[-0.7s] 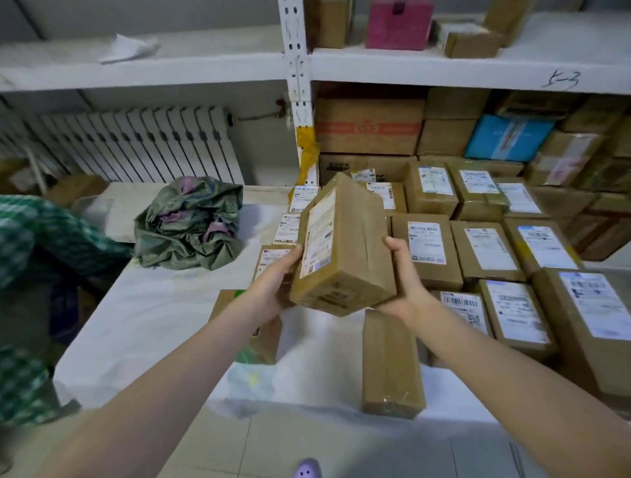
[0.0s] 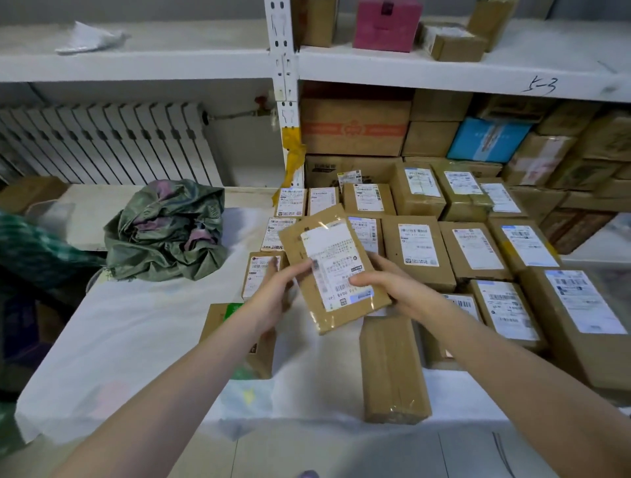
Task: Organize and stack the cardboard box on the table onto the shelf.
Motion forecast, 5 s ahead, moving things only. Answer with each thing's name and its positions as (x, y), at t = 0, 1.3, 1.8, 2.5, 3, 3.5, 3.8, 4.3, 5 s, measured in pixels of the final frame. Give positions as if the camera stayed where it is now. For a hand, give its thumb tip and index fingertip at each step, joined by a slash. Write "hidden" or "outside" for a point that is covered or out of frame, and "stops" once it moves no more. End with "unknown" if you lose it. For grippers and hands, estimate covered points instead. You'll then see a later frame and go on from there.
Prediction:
brown taped cardboard box with blue-marked white label: (333, 268) (326, 281) (357, 299) (393, 319) (393, 319) (366, 299) (359, 294) stops
oblong brown cardboard box with white barcode label: (392, 368) (422, 314) (430, 286) (399, 269) (350, 250) (320, 277) (309, 279) (315, 282) (297, 289)
left hand: (320, 263)/(298, 254) (328, 265)/(313, 271) (346, 281)/(340, 295) (358, 264)/(373, 267) (338, 264)/(331, 258) (310, 268)/(297, 276) (288, 281)/(285, 287) (317, 303)/(315, 286) (264, 346)/(262, 299)
right hand: (348, 287)/(352, 254) (402, 293)/(420, 268) (435, 266)/(425, 274) (413, 240)/(399, 252) (350, 260)/(355, 245) (368, 340)/(353, 277) (355, 334)/(353, 289) (364, 334)/(360, 296) (322, 309)/(328, 314)

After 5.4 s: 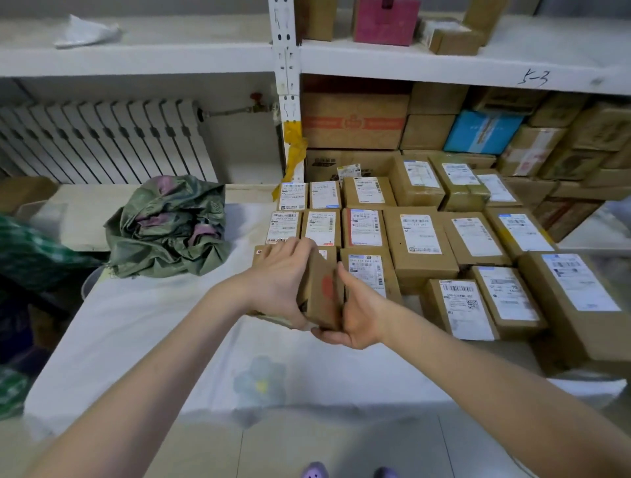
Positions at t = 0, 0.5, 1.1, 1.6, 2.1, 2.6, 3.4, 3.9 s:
brown taped cardboard box with blue-marked white label: (370, 279) (370, 279) (370, 279) (370, 279) (370, 279) (370, 279) (358, 292) (366, 282)
small cardboard box with green tape: (306, 289) (310, 309) (332, 340) (336, 282) (255, 327) (269, 324) (269, 333) (269, 333)
left hand: (310, 330)/(314, 257) (315, 288)/(302, 269) (318, 364)/(324, 327) (319, 303)/(303, 299) (249, 322)/(254, 328) (253, 317)/(258, 318) (250, 286)/(237, 287) (269, 279)/(272, 276)
right hand: (335, 261)/(307, 300) (334, 296)/(330, 290) (365, 312)/(351, 296) (357, 302)/(349, 300) (347, 310)/(353, 295) (314, 326)/(306, 312) (351, 324)/(355, 296) (344, 322)/(349, 287)

